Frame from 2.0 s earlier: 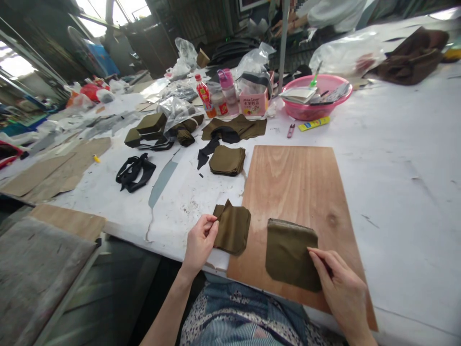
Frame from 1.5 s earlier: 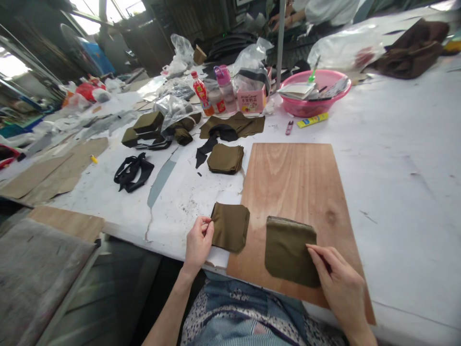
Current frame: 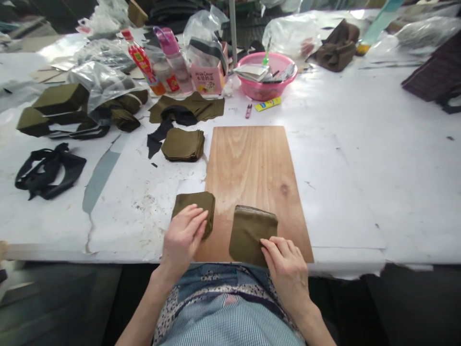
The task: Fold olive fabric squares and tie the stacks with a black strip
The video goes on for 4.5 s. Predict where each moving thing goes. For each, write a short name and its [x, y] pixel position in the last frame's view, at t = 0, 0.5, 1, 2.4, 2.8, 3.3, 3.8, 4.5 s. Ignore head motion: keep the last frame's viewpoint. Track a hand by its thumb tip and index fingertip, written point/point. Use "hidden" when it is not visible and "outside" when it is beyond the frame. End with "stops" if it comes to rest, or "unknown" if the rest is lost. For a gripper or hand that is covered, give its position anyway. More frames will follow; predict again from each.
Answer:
olive fabric square: [253, 235] [253, 235] [247, 238] [273, 242] [453, 258] [288, 268] [267, 262] [263, 259]
olive fabric square: hidden hidden hidden hidden [265, 225] [260, 217] stops
left hand: [204, 225]/[210, 213] [236, 232]/[240, 225] [233, 231]/[237, 227] [239, 229]/[245, 219] [239, 229]/[246, 218] [236, 224]/[243, 213] [229, 227]/[232, 217] [251, 268]/[243, 246]
right hand: [267, 248]/[262, 242] [249, 229]/[248, 225] [249, 260]/[245, 253] [292, 242]/[287, 240] outside [285, 260]/[278, 259] [264, 268]/[261, 267] [254, 268]/[243, 260]

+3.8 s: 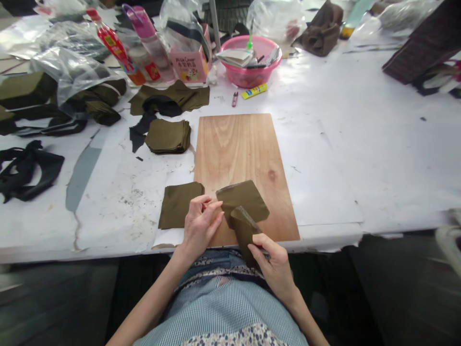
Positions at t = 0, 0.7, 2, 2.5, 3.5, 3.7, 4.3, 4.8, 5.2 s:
olive fabric square: [246, 234] [246, 230] [353, 220] [317, 226] [238, 241] stops
olive fabric square: hidden [233, 234] [244, 199] [227, 164] stops
left hand: [219, 213]/[221, 204] [240, 248]/[233, 230] [240, 178]/[241, 175] [218, 165]/[212, 160] [230, 223]/[232, 224] [231, 221]/[232, 222] [230, 219]/[238, 212] stops
right hand: [252, 247]/[250, 247] [243, 249]/[233, 243] [376, 221]/[376, 217] unknown

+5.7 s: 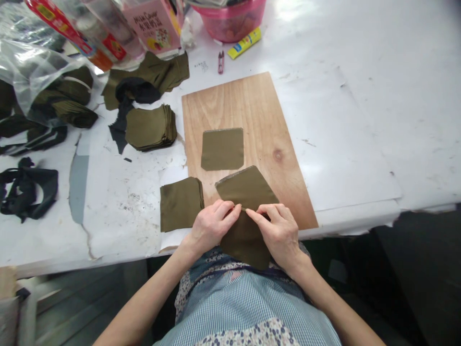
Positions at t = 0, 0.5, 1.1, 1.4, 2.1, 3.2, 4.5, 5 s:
olive fabric square: [245, 238] [245, 238] [245, 237] [248, 238] [249, 238] [255, 241] stops
left hand: [232, 215]/[240, 206] [232, 215]/[240, 206] [226, 214]/[234, 202] [236, 221]/[246, 208] [235, 220]/[247, 209] [245, 225]/[259, 215] [252, 228]/[271, 220] [252, 229]/[272, 221]
right hand: [256, 218]/[248, 209] [256, 218]/[247, 210] [255, 218]/[248, 210] [255, 218]/[247, 209] [266, 219]/[257, 212] [273, 224]/[265, 217] [291, 232]/[283, 223] [286, 232]/[276, 224]

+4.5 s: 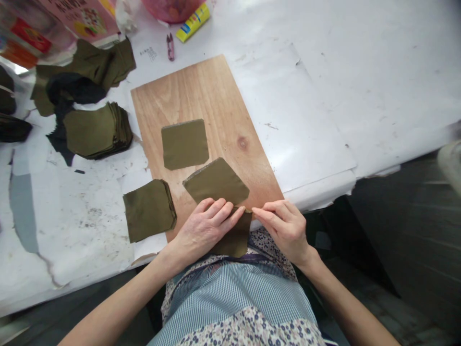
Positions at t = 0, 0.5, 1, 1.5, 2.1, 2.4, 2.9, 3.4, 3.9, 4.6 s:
olive fabric square: [232, 233] [230, 233] [230, 233] [227, 233] [226, 238] [224, 242] [142, 215] [144, 211] [141, 212] [139, 210]
olive fabric square: [216, 185] [216, 185] [216, 185] [216, 185] [216, 185] [216, 185] [214, 191] [224, 197] [223, 202] [216, 210]
left hand: [225, 220]/[243, 209] [226, 221]/[244, 209] [227, 220]/[244, 209] [220, 216]/[232, 206] [233, 211]/[236, 203] [235, 211]/[233, 210] [133, 206]/[139, 205] [132, 207]/[131, 203] [133, 206]/[130, 195] [138, 206]/[134, 192]
right hand: [262, 216]/[253, 210] [258, 217]/[247, 211] [260, 218]/[248, 211] [246, 214]/[247, 208] [242, 212]/[246, 210] [236, 217]/[244, 215] [236, 201]/[232, 186] [242, 216]/[238, 205] [239, 216]/[238, 204] [233, 214]/[225, 211]

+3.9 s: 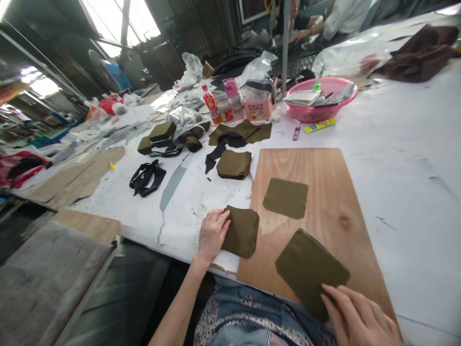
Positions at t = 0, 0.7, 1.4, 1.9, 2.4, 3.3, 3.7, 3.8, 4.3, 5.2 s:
olive fabric square: [311, 271] [301, 274] stops
left hand: [228, 221]/[230, 211] [229, 222]/[231, 210] [292, 242]/[290, 243] [291, 237]/[295, 236] [291, 235]/[290, 238] [288, 241]/[294, 241] [286, 240]/[295, 241] [286, 240]/[296, 240] [284, 241]/[293, 240] [284, 241]/[292, 241]
right hand: [329, 301]/[327, 285] [319, 292]/[309, 282] [306, 249]/[307, 248] [307, 248]/[306, 250] [310, 251]/[312, 250] [313, 255]/[306, 248] stops

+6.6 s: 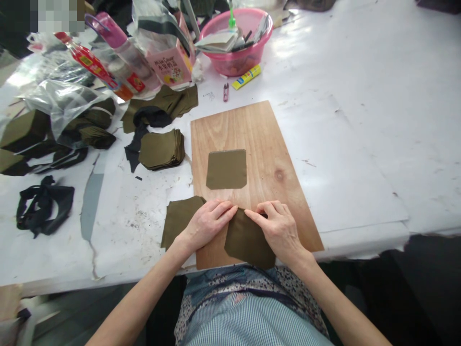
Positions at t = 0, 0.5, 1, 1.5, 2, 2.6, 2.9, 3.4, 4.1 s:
olive fabric square: [249, 237] [240, 238] stops
left hand: [229, 216]/[237, 208] [228, 216]/[235, 205] [227, 218]/[235, 205] [234, 220]/[241, 208] [234, 220]/[242, 208] [236, 220]/[244, 208] [235, 220]/[247, 210] [240, 225]/[252, 215] [244, 228]/[256, 218]
right hand: [255, 217]/[247, 212] [248, 220]/[243, 214] [250, 219]/[243, 213] [260, 222]/[253, 217] [259, 224]/[255, 215] [262, 224]/[253, 218] [261, 224]/[254, 218] [265, 227]/[258, 220] [267, 229]/[260, 222]

